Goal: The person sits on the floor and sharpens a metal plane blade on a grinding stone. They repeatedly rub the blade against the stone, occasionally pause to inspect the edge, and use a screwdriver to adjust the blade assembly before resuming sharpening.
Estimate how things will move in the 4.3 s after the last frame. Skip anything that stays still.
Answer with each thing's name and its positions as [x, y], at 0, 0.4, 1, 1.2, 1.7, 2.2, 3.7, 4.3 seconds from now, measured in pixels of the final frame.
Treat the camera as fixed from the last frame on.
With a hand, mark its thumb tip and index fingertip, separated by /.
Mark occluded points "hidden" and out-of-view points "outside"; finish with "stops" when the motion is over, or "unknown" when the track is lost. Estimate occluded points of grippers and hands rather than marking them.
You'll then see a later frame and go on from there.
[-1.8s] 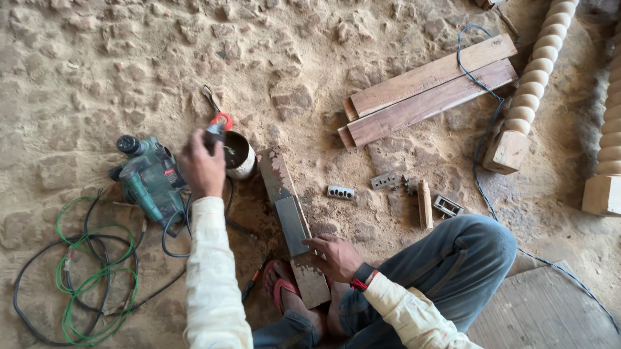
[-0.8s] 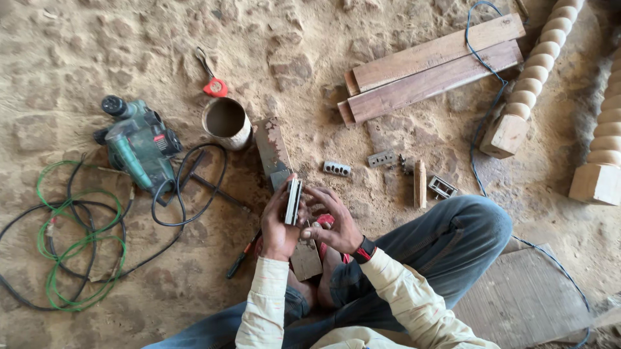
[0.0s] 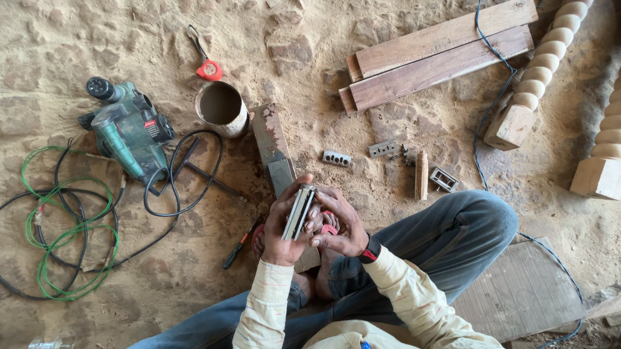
metal plane blade in sharpening holder: [299, 212] [302, 212] [300, 212] [297, 212] [288, 202] [279, 186] [285, 161] [283, 152]
left hand: [288, 198]/[309, 177] [289, 198]/[308, 176] [289, 198]/[308, 176] [285, 198]/[306, 176] [276, 190]/[284, 172] [279, 184]/[269, 174] [290, 167]/[278, 159] [286, 147]/[276, 147]
right hand: [314, 248]/[318, 195] [314, 246]/[318, 193] [313, 246]/[317, 194] [312, 246]/[315, 194] [310, 219]/[314, 181] [295, 232]/[287, 202] [297, 227]/[292, 194] [298, 205]/[295, 177]

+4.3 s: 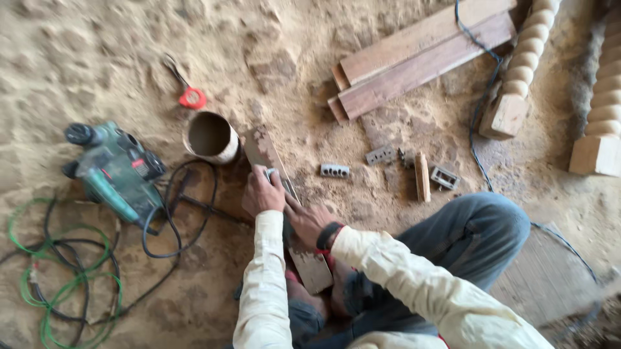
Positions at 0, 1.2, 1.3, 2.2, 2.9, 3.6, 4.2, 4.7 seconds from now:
metal plane blade in sharpening holder: [272, 177] [283, 229] [273, 201] [281, 225] [270, 181] [283, 215] [279, 223] [279, 220]
left hand: [275, 172]/[264, 172] [286, 216]/[275, 212] [276, 198]/[258, 190] [280, 210]/[271, 210] [276, 174]/[265, 176] [284, 207]/[275, 207] [283, 214]/[272, 215] [279, 205]/[268, 208]
right hand: [296, 229]/[288, 202] [302, 287]/[289, 249] [299, 263]/[287, 230] [299, 277]/[285, 242] [297, 233]/[288, 205] [301, 279]/[291, 234] [304, 274]/[290, 245] [303, 274]/[286, 234]

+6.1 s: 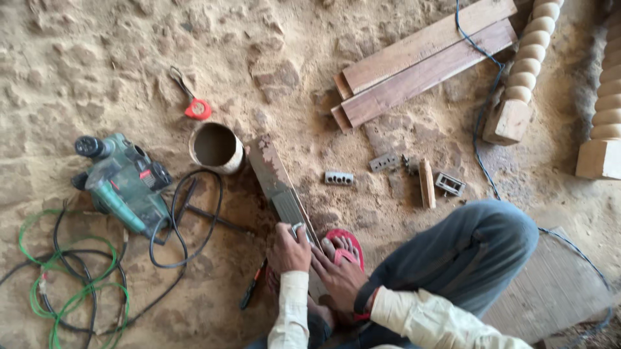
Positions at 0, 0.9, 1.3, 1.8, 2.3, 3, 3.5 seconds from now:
metal plane blade in sharpening holder: [298, 231] [294, 208] [283, 187] [279, 190] [275, 190] [262, 204] [305, 266]
left hand: [301, 218]/[289, 220] [297, 203]/[285, 203] [288, 182]/[274, 181] [284, 186]/[273, 190] [282, 186]/[270, 188] [242, 196]/[246, 192] [283, 243]/[305, 216]
right hand: [317, 290]/[306, 247] [312, 271]/[301, 225] [316, 244]/[302, 211] [315, 241]/[299, 211] [310, 242]/[297, 213] [307, 242]/[307, 193] [317, 292]/[310, 219]

